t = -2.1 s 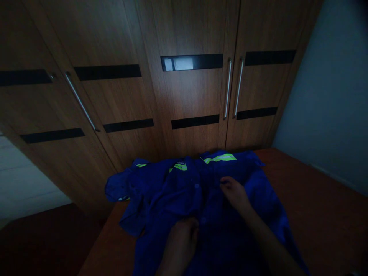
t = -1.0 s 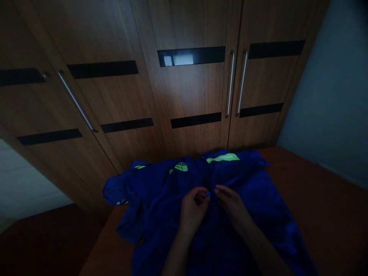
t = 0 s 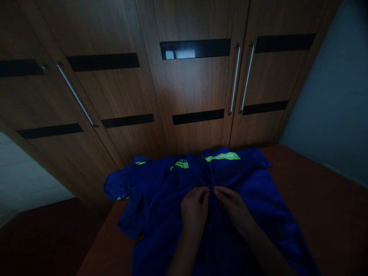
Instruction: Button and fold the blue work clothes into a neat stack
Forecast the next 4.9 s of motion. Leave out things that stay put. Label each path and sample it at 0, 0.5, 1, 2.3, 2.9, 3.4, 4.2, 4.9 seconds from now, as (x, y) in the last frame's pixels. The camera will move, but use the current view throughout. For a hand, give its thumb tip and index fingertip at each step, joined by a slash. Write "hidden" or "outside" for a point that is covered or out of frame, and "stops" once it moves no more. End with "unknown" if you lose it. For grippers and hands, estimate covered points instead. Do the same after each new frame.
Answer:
right hand: (215, 191)/(211, 190) (211, 195)/(209, 191) (212, 198)/(209, 194) (215, 191)/(210, 193) (215, 194)/(216, 190) (214, 196)/(211, 186) (219, 189)/(219, 188) (222, 189)/(220, 185)

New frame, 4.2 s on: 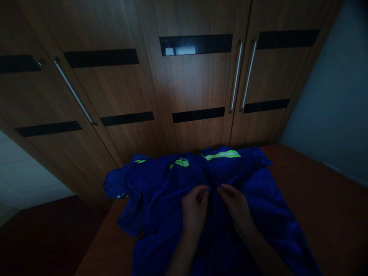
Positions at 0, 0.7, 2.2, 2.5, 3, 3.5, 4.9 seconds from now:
right hand: (219, 188)/(219, 187) (222, 188)/(220, 184) (216, 193)/(213, 188) (215, 191)/(213, 188) (216, 192)/(214, 189) (217, 193)/(216, 197) (214, 192)/(209, 189)

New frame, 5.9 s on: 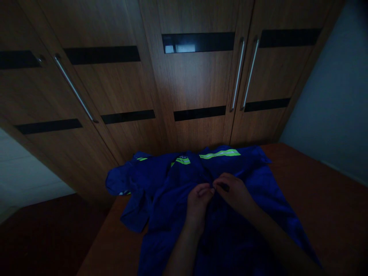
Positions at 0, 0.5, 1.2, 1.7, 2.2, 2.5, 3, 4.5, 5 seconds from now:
blue work shirt with neon reflective stripes: (212, 209) (212, 208) (212, 208) (213, 209) (212, 207) (213, 208) (211, 207) (213, 199) (209, 199)
left hand: (215, 190)/(211, 186) (214, 190)/(211, 187) (214, 191)/(210, 187) (213, 192)/(213, 188) (212, 189)/(212, 191) (212, 191)/(214, 192) (199, 178)/(202, 175) (207, 164)/(206, 162) (206, 165)/(206, 164)
right hand: (216, 185)/(213, 187) (216, 184)/(214, 187) (216, 184)/(214, 185) (218, 188)/(217, 191) (219, 186)/(219, 189) (217, 188)/(217, 193) (208, 173)/(207, 172) (220, 171)/(215, 158) (216, 178)/(209, 166)

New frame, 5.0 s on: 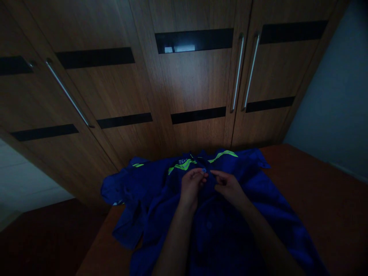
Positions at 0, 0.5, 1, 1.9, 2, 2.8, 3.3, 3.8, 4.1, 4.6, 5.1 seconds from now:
left hand: (205, 172)/(205, 172) (204, 176)/(204, 173) (204, 178)/(208, 176) (207, 177)/(207, 178) (207, 177)/(206, 178) (205, 177)/(204, 175) (205, 177)/(207, 179) (206, 181)/(209, 177) (205, 180)/(206, 177) stops
right hand: (216, 187)/(208, 173) (215, 187)/(209, 173) (212, 192)/(208, 176) (207, 192)/(203, 173) (207, 186)/(204, 173) (211, 180)/(208, 177) (211, 180)/(208, 177) (209, 184)/(206, 174) (213, 180)/(210, 173) (215, 177)/(211, 171) (212, 185)/(207, 174)

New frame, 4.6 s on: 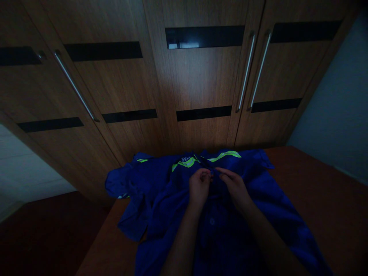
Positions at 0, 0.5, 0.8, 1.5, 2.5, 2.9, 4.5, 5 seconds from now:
left hand: (211, 175)/(211, 173) (209, 175)/(210, 173) (209, 177)/(211, 175) (208, 175)/(206, 175) (209, 175)/(204, 169) (211, 174)/(207, 166) (206, 166)/(207, 159) (211, 167)/(211, 166)
right hand: (219, 175)/(215, 169) (216, 183)/(212, 172) (216, 185)/(211, 173) (210, 183)/(208, 173) (213, 177)/(215, 176) (221, 172)/(221, 172) (223, 163)/(220, 165) (226, 163)/(221, 160)

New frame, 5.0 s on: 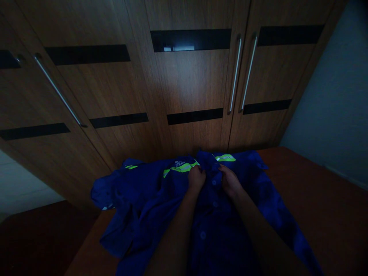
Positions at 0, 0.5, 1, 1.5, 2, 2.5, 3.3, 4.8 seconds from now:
left hand: (204, 172)/(204, 171) (202, 166)/(203, 166) (201, 167)/(201, 167) (202, 170)/(205, 169) (202, 171)/(207, 172) (203, 170)/(203, 170) (203, 171)/(203, 170) (213, 182)/(218, 182)
right hand: (218, 168)/(213, 165) (213, 166)/(211, 162) (205, 172)/(205, 166) (204, 175)/(206, 169) (205, 178)/(202, 168) (203, 181)/(200, 163) (207, 170)/(207, 168) (212, 173)/(208, 172)

